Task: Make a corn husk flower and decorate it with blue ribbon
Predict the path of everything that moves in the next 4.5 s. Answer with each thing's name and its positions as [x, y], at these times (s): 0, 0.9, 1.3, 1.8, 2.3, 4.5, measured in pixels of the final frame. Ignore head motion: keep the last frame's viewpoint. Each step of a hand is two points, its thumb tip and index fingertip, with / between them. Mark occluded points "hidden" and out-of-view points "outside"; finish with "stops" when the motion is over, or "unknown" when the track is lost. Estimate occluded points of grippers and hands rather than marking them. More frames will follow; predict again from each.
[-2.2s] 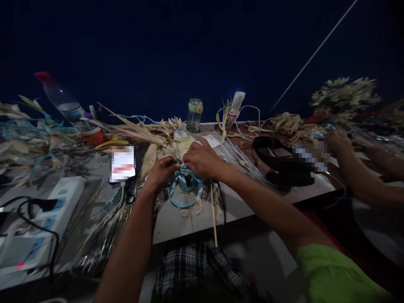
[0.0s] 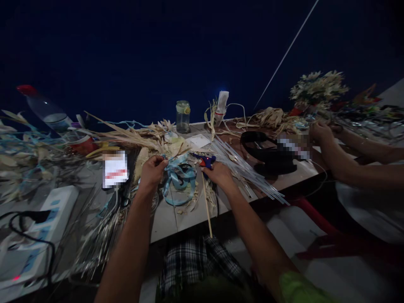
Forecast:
blue hot glue gun: [208, 161] [222, 150] [203, 154] [193, 162] [191, 163] [208, 162]
light blue ribbon: [178, 169] [176, 168] [176, 168] [173, 175] [172, 176] [177, 168]
right hand: [203, 168]/[210, 171] [219, 155]/[216, 150] [195, 166]/[192, 163] [187, 172]/[185, 171] [186, 172]/[183, 170] [211, 154]/[208, 169]

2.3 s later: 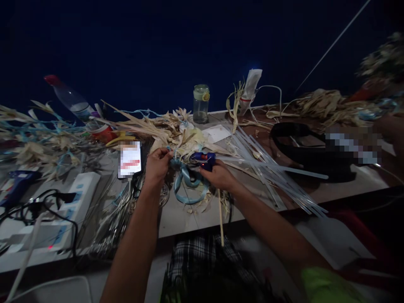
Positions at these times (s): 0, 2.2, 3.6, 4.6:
blue hot glue gun: [205, 159] [224, 161] [213, 173] [213, 173]
light blue ribbon: [183, 171] [188, 163] [186, 174] [184, 174]
corn husk flower on wire stem: [179, 152] [181, 147] [187, 152] [187, 153]
left hand: [174, 153]/[171, 154] [174, 152]/[171, 154] [182, 154]/[176, 153] [184, 156]/[177, 156]
right hand: [198, 168]/[196, 166] [230, 149]/[225, 167] unknown

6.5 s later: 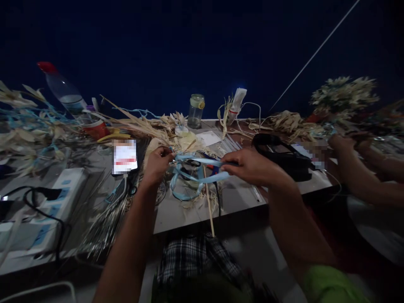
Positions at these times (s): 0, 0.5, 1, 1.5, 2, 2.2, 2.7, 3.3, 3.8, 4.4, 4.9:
light blue ribbon: [201, 162] [200, 151] [198, 147] [198, 149] [195, 145] [198, 141] [188, 160] [192, 157] stops
corn husk flower on wire stem: [180, 152] [181, 153] [182, 153] [180, 148] [177, 149] [178, 147] [190, 150] [202, 160] [207, 159] [195, 148] [196, 145]
left hand: [175, 154]/[172, 155] [179, 156]/[176, 155] [180, 157]/[175, 156] [171, 152]/[166, 150] [169, 150]/[163, 149] [167, 150]/[162, 148] [177, 154]/[172, 152] [188, 159]/[184, 157] [192, 162]/[187, 159] [183, 152]/[178, 150] [185, 152]/[180, 149]
right hand: [223, 166]/[221, 170] [214, 143]/[215, 148] [208, 139]/[209, 139] [215, 138]/[215, 137] [212, 138]/[211, 135] [212, 133]/[213, 134] [204, 144]/[196, 129] [198, 158]/[190, 149] [196, 145]/[195, 148] [192, 158]/[191, 162] [193, 157]/[186, 149]

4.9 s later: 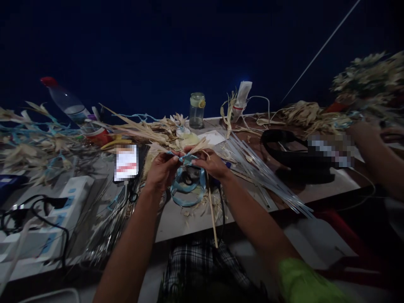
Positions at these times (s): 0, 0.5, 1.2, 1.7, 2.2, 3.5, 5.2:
light blue ribbon: [187, 162] [187, 170] [188, 171] [188, 172] [189, 171] [185, 173] [190, 174]
corn husk flower on wire stem: [193, 150] [191, 153] [193, 155] [194, 157] [195, 157] [189, 155] [181, 162]
left hand: [181, 158]/[176, 155] [182, 159]/[181, 156] [184, 160]/[183, 159] [185, 161]/[185, 159] [186, 161]/[185, 160] [183, 157]/[180, 158] [190, 165]/[187, 162]
right hand: [191, 163]/[183, 154] [185, 159]/[185, 161] [186, 163]/[196, 171] [186, 168]/[189, 175] [186, 168]/[187, 173] [184, 160]/[185, 164] [187, 165]/[191, 168]

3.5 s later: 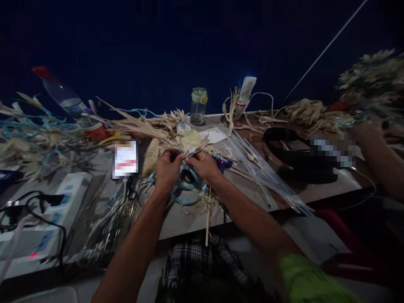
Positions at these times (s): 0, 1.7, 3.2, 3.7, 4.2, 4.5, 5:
light blue ribbon: [187, 171] [192, 172] [191, 171] [188, 175] [188, 181] [188, 181] [187, 170]
corn husk flower on wire stem: [191, 152] [183, 160] [185, 152] stops
left hand: [184, 155]/[182, 155] [192, 163]/[189, 159] [189, 158]/[186, 156] [188, 156]/[181, 156] [189, 158]/[184, 158] [189, 157]/[183, 158] [183, 153]/[178, 156]
right hand: [186, 157]/[186, 161] [190, 163]/[193, 166] [190, 159]/[190, 161] [190, 156]/[189, 158] [189, 156]/[187, 156] [188, 157]/[187, 158] [186, 156]/[188, 155]

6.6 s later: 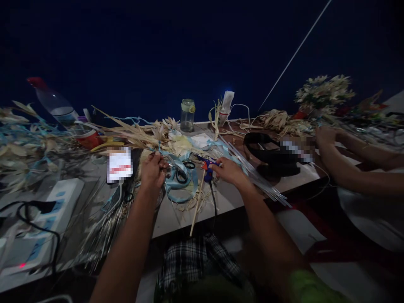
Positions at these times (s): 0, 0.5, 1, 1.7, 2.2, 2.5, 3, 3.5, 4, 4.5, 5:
blue hot glue gun: [210, 166] [210, 164] [216, 159] [199, 154] [199, 156] [200, 155] [196, 158] [196, 158] [198, 156] [196, 157] [203, 160]
left hand: [163, 152]/[158, 156] [165, 153]/[160, 157] [167, 154]/[161, 156] [167, 157]/[161, 156] stops
right hand: [209, 166]/[215, 166] [209, 166]/[216, 159] [220, 158]/[219, 156] [190, 162]/[187, 163] [189, 164]/[187, 165] [190, 162]/[187, 165] [187, 166]/[187, 168] [187, 164]/[187, 169] [188, 163]/[187, 167] [187, 164]/[188, 170] [203, 149]/[196, 159]

